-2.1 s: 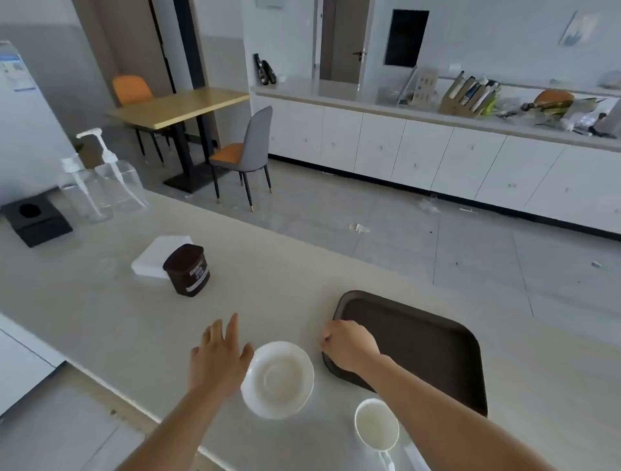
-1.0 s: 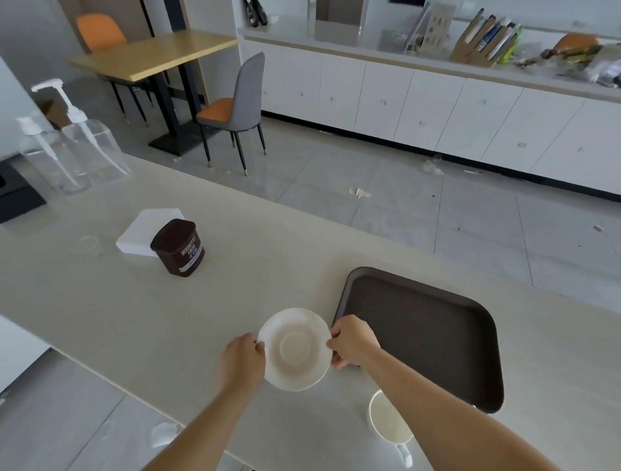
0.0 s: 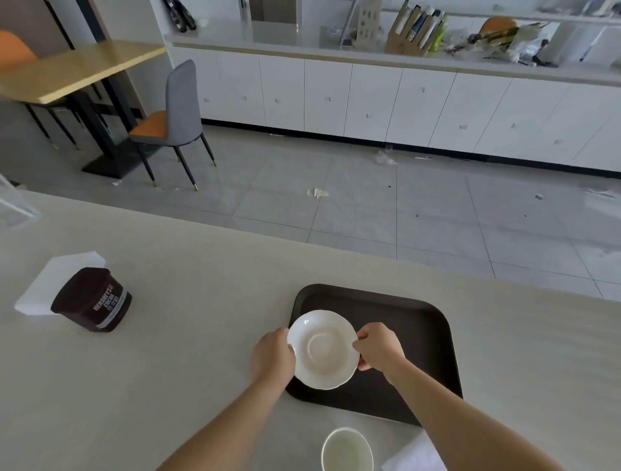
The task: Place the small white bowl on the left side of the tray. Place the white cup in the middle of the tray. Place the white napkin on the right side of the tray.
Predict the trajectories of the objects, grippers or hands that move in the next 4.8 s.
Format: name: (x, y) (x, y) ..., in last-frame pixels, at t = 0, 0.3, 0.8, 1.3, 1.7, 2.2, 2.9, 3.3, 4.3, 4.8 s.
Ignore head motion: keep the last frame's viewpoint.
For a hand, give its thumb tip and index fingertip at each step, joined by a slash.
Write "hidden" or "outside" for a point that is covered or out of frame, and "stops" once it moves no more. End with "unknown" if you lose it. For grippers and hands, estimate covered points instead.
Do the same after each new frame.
white cup with handle: (346, 453) (346, 453) (346, 453) (346, 453) (346, 453) (370, 406) (384, 369) stops
folded white napkin: (414, 455) (414, 455) (414, 455) (414, 455) (414, 455) (414, 455) (414, 455) (414, 455) (414, 455) outside
left hand: (284, 343)/(287, 346) (284, 348)/(284, 347) (262, 371)/(261, 353) (266, 392)/(251, 364) stops
right hand: (363, 344)/(356, 344) (358, 345)/(351, 348) (377, 374)/(375, 367) (389, 451)/(391, 470) outside (395, 445)/(402, 453) (405, 386)/(404, 387) (414, 403)/(423, 378) (444, 460)/(467, 445) (444, 469)/outside

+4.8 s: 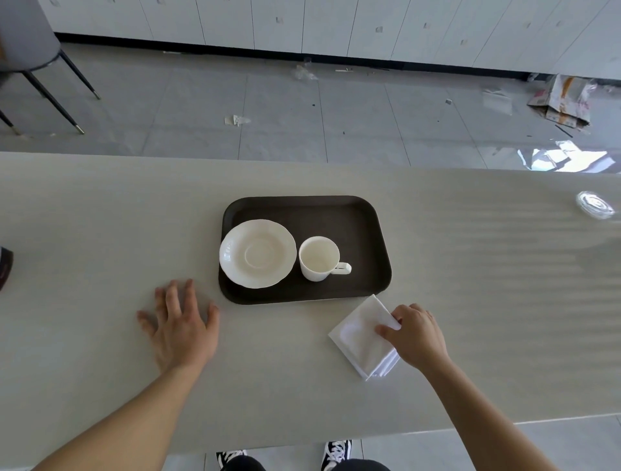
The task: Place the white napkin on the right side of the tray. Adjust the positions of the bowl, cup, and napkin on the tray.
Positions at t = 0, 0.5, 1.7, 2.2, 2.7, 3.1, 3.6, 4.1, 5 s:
small white bowl: (258, 253) (258, 253) (258, 253) (258, 253) (258, 253) (258, 253) (258, 254) (260, 237) (255, 224)
folded white napkin: (368, 337) (394, 296) (373, 259) (361, 262) stops
right hand: (379, 323)/(389, 323) (406, 287)/(416, 295) (391, 265)/(401, 250) (367, 230)/(366, 222) (309, 212)/(311, 207) (287, 225)/(293, 232) (287, 235)/(286, 233) (291, 225)/(290, 221) (288, 223)/(290, 221)

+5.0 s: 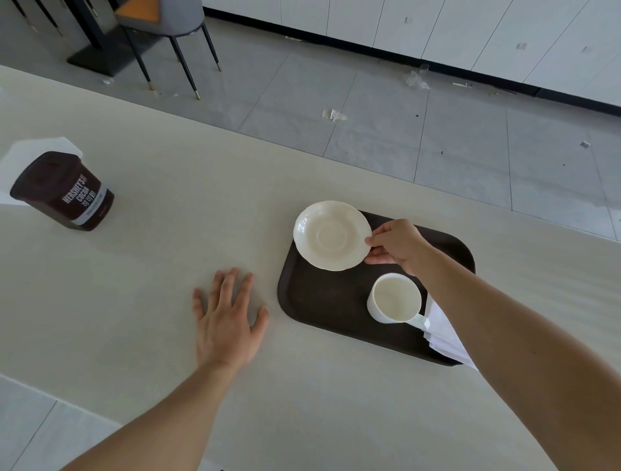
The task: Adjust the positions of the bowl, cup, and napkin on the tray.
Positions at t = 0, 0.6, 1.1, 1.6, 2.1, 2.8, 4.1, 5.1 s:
white cup with handle: (395, 298) (395, 298) (395, 298) (395, 298) (395, 299) (396, 273) (399, 242) (399, 247)
right hand: (367, 244)/(369, 242) (366, 243)/(370, 241) (367, 237)/(372, 239) (456, 293)/(435, 284) (421, 310)/(422, 320) (411, 291)/(415, 299) (391, 262)/(394, 272) (392, 270)/(397, 279)

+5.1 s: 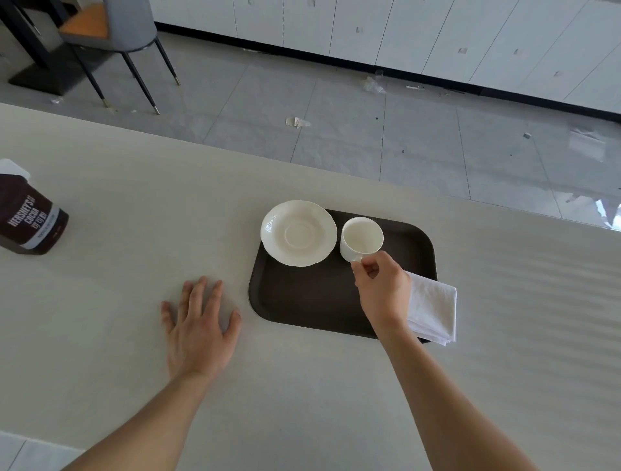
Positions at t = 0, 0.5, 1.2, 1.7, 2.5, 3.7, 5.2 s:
folded white napkin: (428, 308) (428, 308) (428, 308) (431, 309) (416, 264) (414, 249) (415, 247)
right hand: (356, 261)/(361, 269) (354, 260)/(362, 266) (447, 300)/(452, 288) (445, 315)/(445, 325) (429, 270)/(429, 268) (397, 275)/(392, 261) (383, 277)/(379, 255)

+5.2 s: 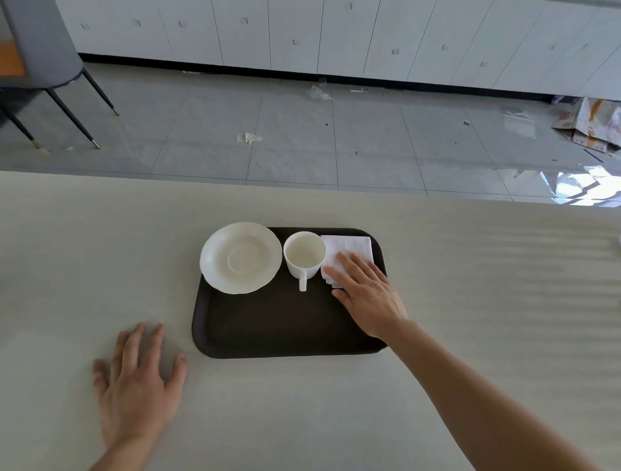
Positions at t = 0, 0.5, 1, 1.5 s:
right hand: (334, 288)/(328, 266) (334, 269)/(360, 238) (322, 288)/(335, 249) (327, 283)/(339, 248)

